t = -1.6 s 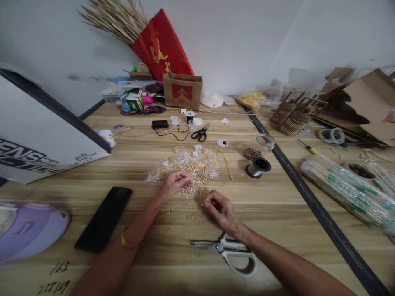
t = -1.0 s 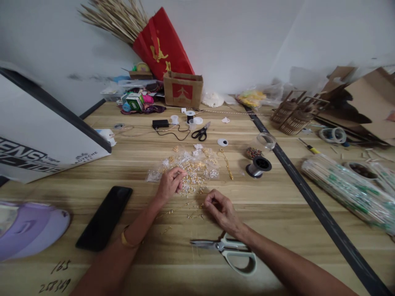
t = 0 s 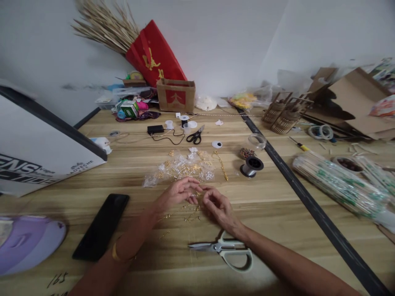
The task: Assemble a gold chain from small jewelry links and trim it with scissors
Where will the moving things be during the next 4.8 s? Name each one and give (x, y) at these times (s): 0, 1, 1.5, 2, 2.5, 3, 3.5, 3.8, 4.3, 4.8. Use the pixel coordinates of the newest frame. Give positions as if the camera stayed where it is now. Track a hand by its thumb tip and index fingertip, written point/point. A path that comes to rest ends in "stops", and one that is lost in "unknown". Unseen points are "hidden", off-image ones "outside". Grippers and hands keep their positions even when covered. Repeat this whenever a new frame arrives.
left hand: (196, 194)/(201, 185) (197, 214)/(200, 205) (201, 217)/(198, 206) (198, 209)/(195, 209) (182, 190)/(180, 192) (195, 207)/(198, 206) (197, 208)/(197, 210) (188, 196)/(186, 197) (176, 186)/(177, 186) (178, 184)/(182, 187)
right hand: (205, 199)/(205, 203) (201, 207)/(201, 210) stops

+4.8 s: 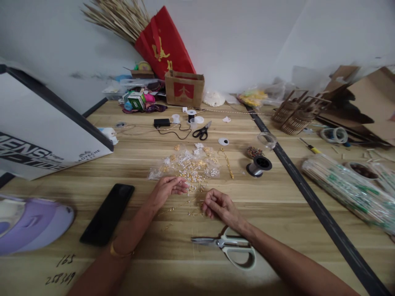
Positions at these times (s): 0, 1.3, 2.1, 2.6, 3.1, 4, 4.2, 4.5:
left hand: (184, 178)/(187, 182) (184, 183)/(183, 183) (186, 186)/(187, 184) stops

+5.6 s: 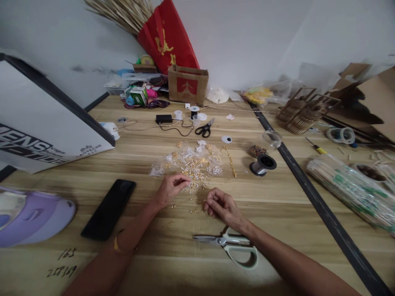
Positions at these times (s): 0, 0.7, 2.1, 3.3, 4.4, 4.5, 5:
left hand: (190, 183)/(191, 183) (190, 184)/(188, 184) (184, 178)/(184, 179) (185, 182)/(186, 182) (180, 177)/(182, 178) (179, 175)/(181, 176) (184, 177)/(187, 179)

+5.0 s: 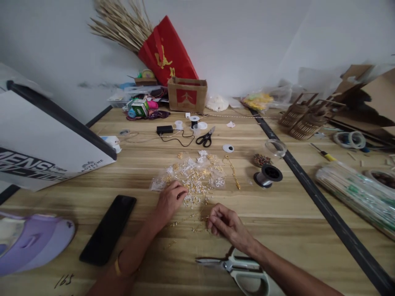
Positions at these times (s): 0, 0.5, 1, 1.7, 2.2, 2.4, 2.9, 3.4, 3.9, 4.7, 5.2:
left hand: (186, 192)/(188, 194) (179, 190)/(181, 191) (197, 210)/(200, 209) (206, 223)/(206, 228) (205, 225)/(204, 232) (205, 225)/(204, 232) (204, 227)/(203, 233) (203, 228)/(203, 234) (202, 229)/(203, 234) (201, 226)/(203, 231) (207, 185)/(207, 189)
right hand: (212, 217)/(212, 223) (212, 215)/(212, 221) (214, 216)/(214, 222) (209, 223)/(210, 226) (209, 228)/(207, 231) (208, 229)/(206, 229) (206, 234)/(205, 228) (207, 232)/(206, 232) (209, 232)/(205, 235) (209, 231)/(207, 234) (212, 230)/(211, 235)

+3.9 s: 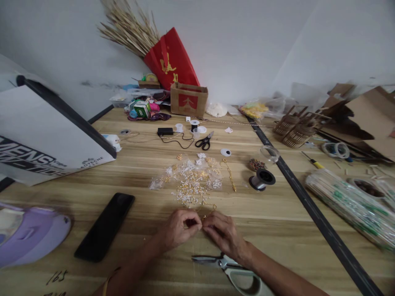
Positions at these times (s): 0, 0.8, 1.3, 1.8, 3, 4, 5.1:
partly assembled gold link chain: (203, 220) (203, 221) (207, 216) (206, 222) (204, 224) (198, 229) (195, 227)
left hand: (200, 226)/(201, 231) (199, 224)/(200, 229) (205, 185)/(205, 189) (203, 186)/(205, 188) (194, 228)/(193, 227) stops
right hand: (206, 228)/(203, 232) (206, 228)/(204, 231) (209, 227)/(208, 231) (209, 228)/(208, 234) (210, 223)/(211, 228) (201, 230)/(201, 237) (200, 231)/(201, 235)

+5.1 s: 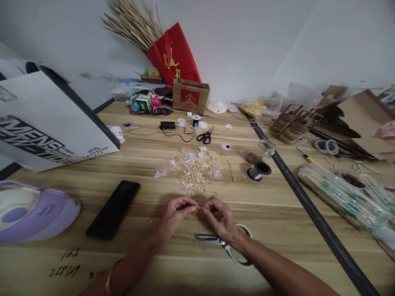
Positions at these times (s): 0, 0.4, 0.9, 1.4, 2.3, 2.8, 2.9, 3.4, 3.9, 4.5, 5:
right hand: (204, 210)/(205, 214) (205, 209)/(205, 214) (203, 210)/(204, 215) (204, 211)/(204, 215) (205, 216)/(204, 220) (204, 216)/(203, 219) stops

